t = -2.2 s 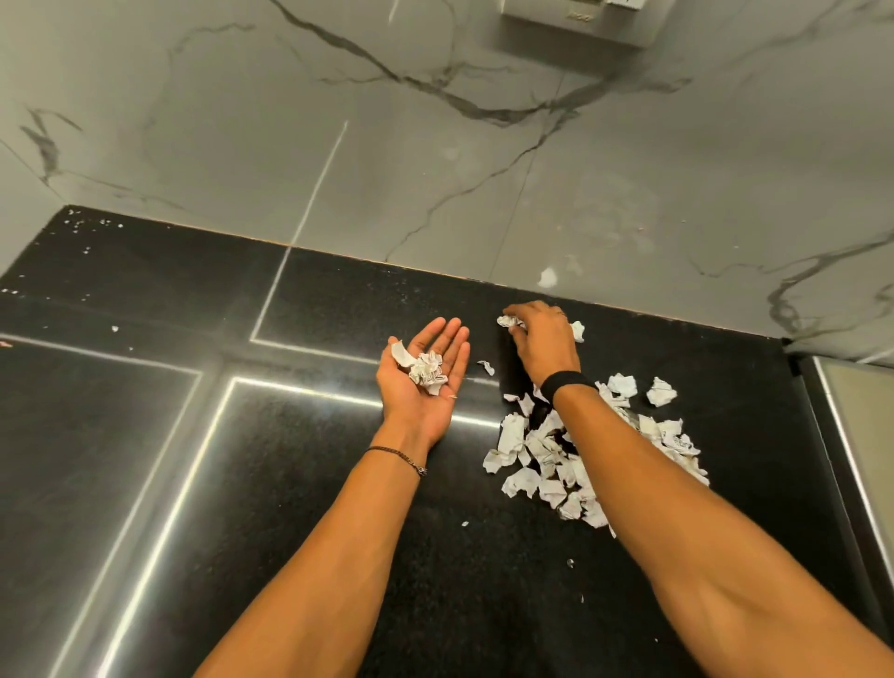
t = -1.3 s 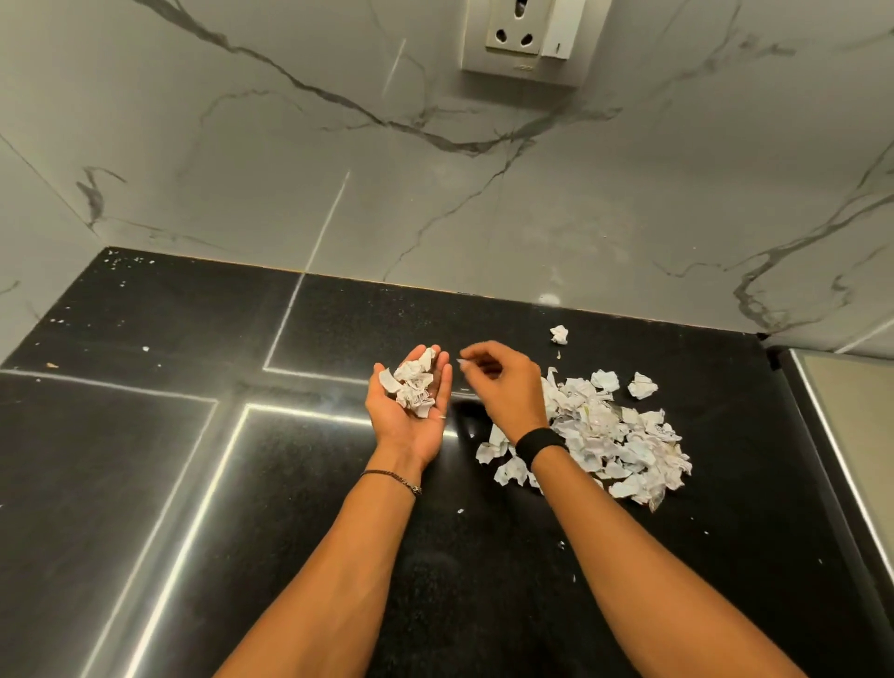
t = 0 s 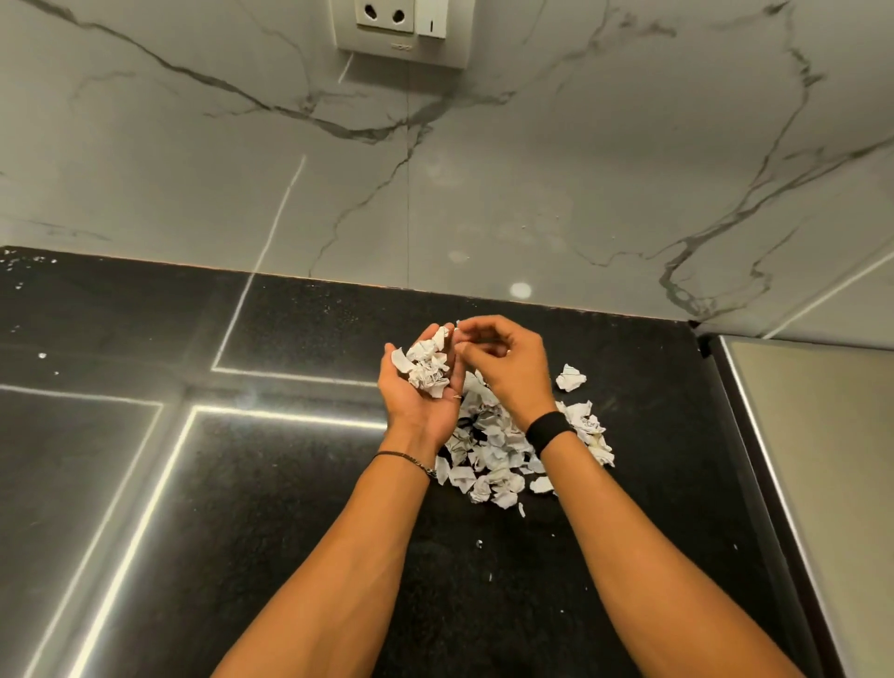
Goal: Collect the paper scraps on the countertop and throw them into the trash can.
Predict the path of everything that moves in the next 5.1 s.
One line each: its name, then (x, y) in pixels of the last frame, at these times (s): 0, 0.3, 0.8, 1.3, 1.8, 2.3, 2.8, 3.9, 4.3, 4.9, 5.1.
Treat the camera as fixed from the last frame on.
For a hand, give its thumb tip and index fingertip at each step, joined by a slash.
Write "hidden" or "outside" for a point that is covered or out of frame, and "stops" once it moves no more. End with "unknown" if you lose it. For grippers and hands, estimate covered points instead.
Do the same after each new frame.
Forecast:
bunch of white paper scraps: (425, 363) (392, 375) (397, 365) (344, 434) (296, 618) outside (366, 653) stops
left hand: (397, 343)/(442, 333) (364, 350)/(410, 337) (371, 362)/(418, 338) (299, 462)/(351, 430) outside outside outside outside outside/(365, 644) (291, 548)/(310, 527) (282, 533)/(303, 515)
right hand: (464, 349)/(461, 330) (459, 341)/(447, 327) (419, 397)/(409, 361) (410, 446)/(386, 424) outside outside outside outside (414, 665)/(409, 622) (377, 529)/(370, 498) (373, 521)/(366, 505)

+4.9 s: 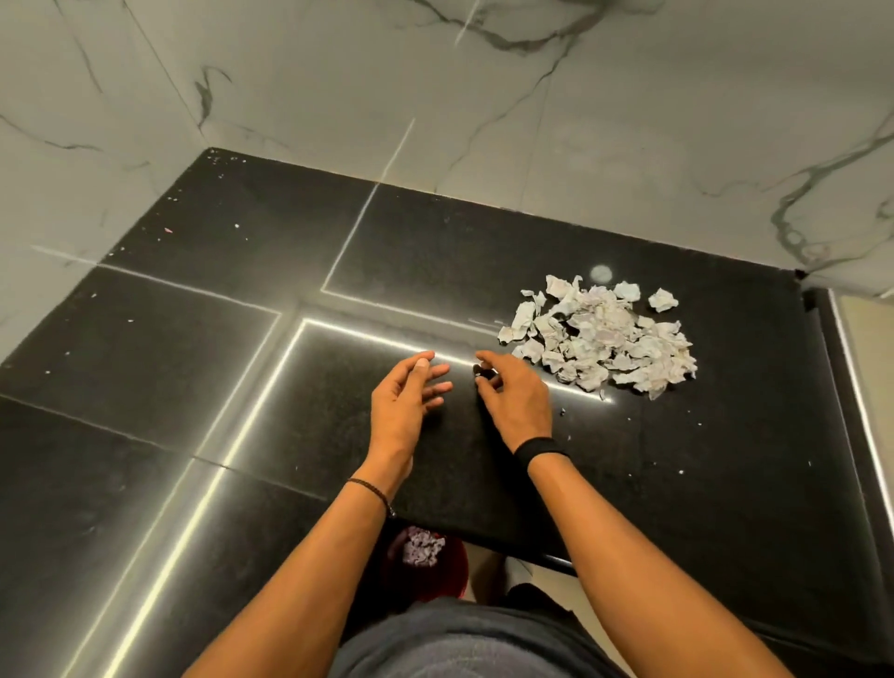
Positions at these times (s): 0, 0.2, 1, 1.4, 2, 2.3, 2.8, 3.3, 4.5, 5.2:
bunch of white paper scraps: hidden hidden hidden hidden (508, 400) (514, 397) (499, 387) (478, 379) (482, 373) (476, 367)
left hand: (423, 363)/(435, 357) (416, 353)/(430, 349) (509, 349)/(531, 343) (522, 355)/(543, 349) (499, 355)/(521, 349) (501, 356)/(528, 349) (481, 348)/(505, 345) (465, 342)/(489, 341) (470, 335)/(499, 335) (459, 334)/(489, 330)
right hand: (480, 379)/(477, 356) (477, 373)/(472, 362) (562, 415)/(560, 395) (561, 394)/(557, 373) (574, 392)/(573, 387) (553, 371)/(554, 362) (540, 367)/(542, 361) (540, 365)/(541, 365) (504, 356)/(508, 338) (503, 336)/(496, 329)

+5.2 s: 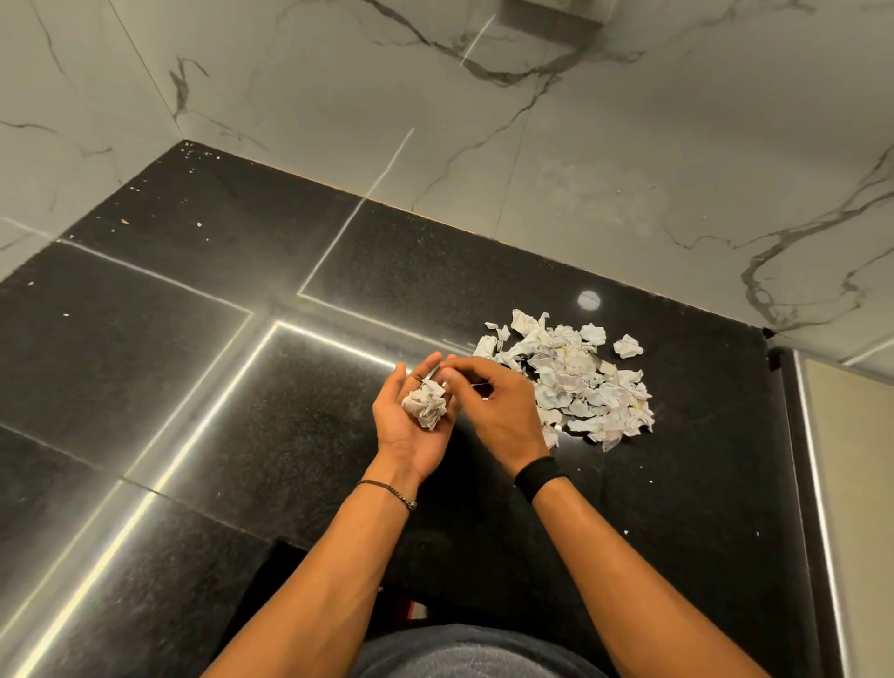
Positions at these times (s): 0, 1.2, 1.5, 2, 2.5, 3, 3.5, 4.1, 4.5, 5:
bunch of white paper scraps: (425, 403) (405, 386) (425, 378) (417, 376) (437, 372) (438, 423) (341, 664) (352, 653) (354, 627) hidden
left hand: (410, 367)/(442, 364) (399, 356)/(423, 347) (414, 348)/(438, 340) (407, 345)/(434, 337) (432, 338)/(456, 328) (428, 388)/(450, 370) (311, 629)/(332, 599) (335, 655)/(353, 632) (335, 641)/(340, 621) outside
right hand: (450, 376)/(443, 368) (469, 362)/(466, 364) (454, 353)/(445, 343) (491, 368)/(482, 363) (480, 366)/(467, 336) (482, 395)/(469, 369) (351, 618)/(336, 591) (356, 645)/(354, 635) (382, 612)/(374, 608) outside/(381, 661)

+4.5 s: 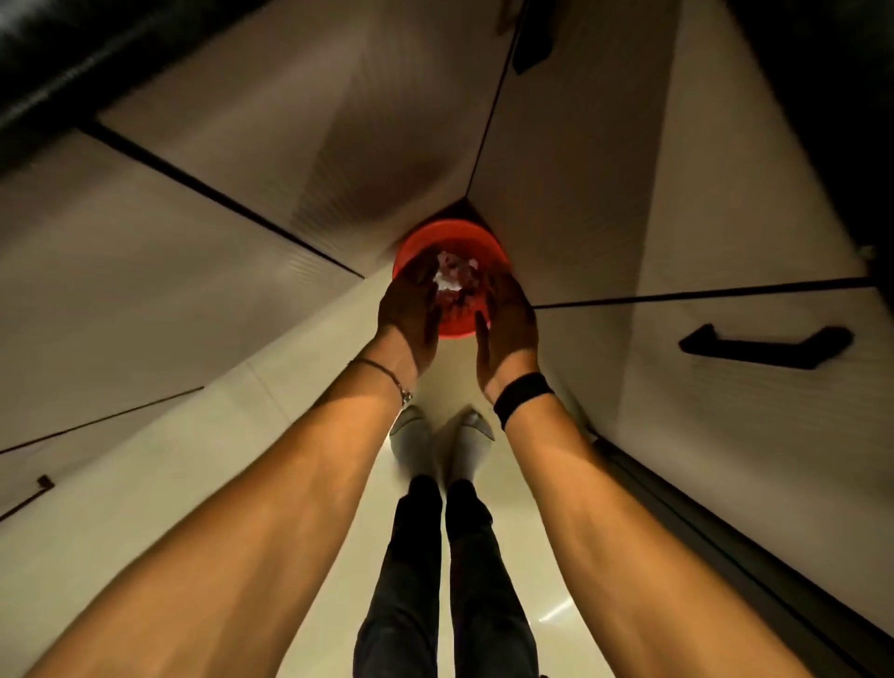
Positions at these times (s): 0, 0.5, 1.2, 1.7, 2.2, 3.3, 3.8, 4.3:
left hand: (427, 269)/(438, 258) (522, 268)/(580, 224) unknown
right hand: (501, 281)/(494, 269) (798, 311)/(710, 237) unknown

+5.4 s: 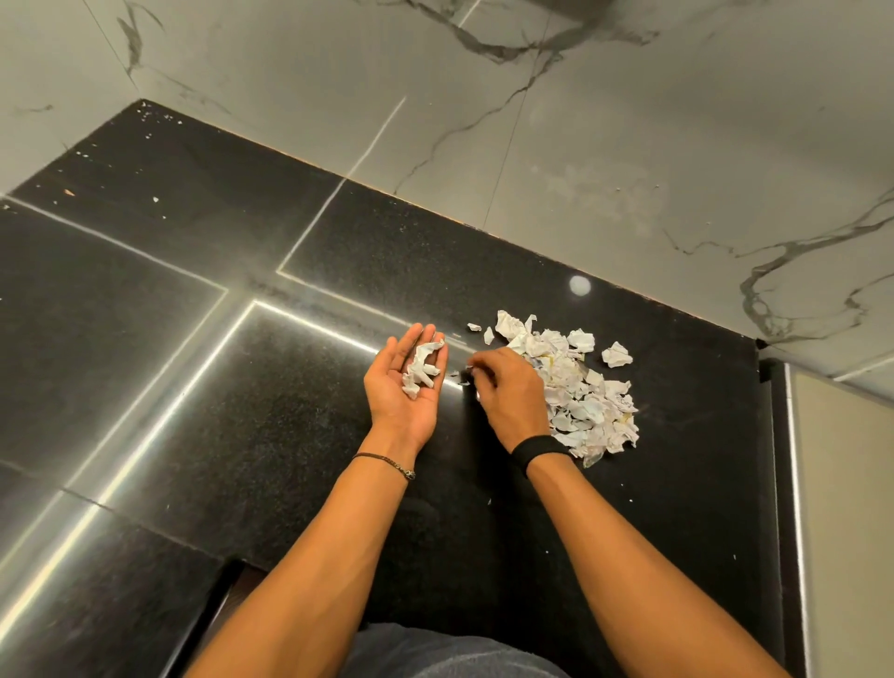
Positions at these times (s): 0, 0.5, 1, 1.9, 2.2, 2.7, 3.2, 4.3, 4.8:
bunch of white paper scraps: (420, 368) (430, 363) (409, 362) (425, 352) (432, 350) (429, 349) (456, 344) (448, 350) (467, 348)
left hand: (401, 343)/(427, 333) (408, 344)/(436, 329) (391, 338)/(417, 323) (405, 329)/(432, 315) (411, 326)/(438, 312) (411, 323)/(439, 312) (439, 321)/(465, 308) (431, 319)/(461, 312) (447, 316)/(476, 310)
right hand: (479, 369)/(471, 362) (440, 366)/(440, 356) (463, 394)/(454, 385) (475, 331)/(460, 326) (449, 332)/(446, 318) (491, 345)/(481, 343) (503, 314)/(498, 308) (520, 336)/(519, 331) (498, 322)/(493, 309)

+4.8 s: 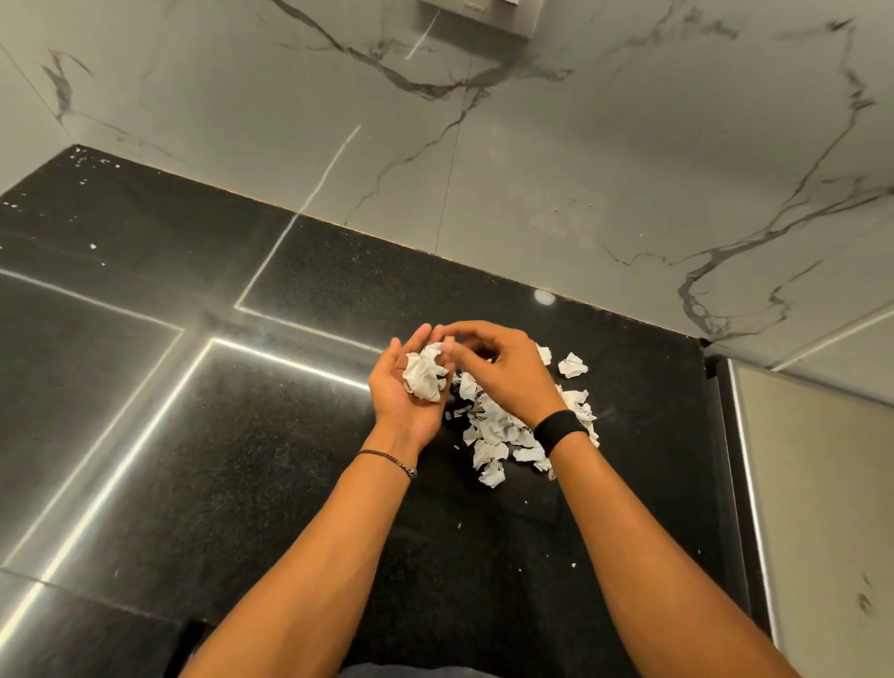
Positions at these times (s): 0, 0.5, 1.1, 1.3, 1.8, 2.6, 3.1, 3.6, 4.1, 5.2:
bunch of white paper scraps: (425, 373) (411, 379) (431, 379) (439, 388) (357, 574) outside outside hidden hidden hidden
left hand: (403, 343)/(432, 334) (392, 352)/(421, 341) (410, 350)/(441, 336) (415, 356)/(447, 341) (328, 519)/(361, 491) outside outside outside outside (457, 436)/(474, 429)
right hand: (450, 346)/(444, 334) (479, 382)/(478, 379) (450, 384)/(464, 353) (477, 368)/(478, 351) (350, 546)/(366, 494) outside (330, 660)/(322, 653) outside outside (512, 497)/(516, 485)

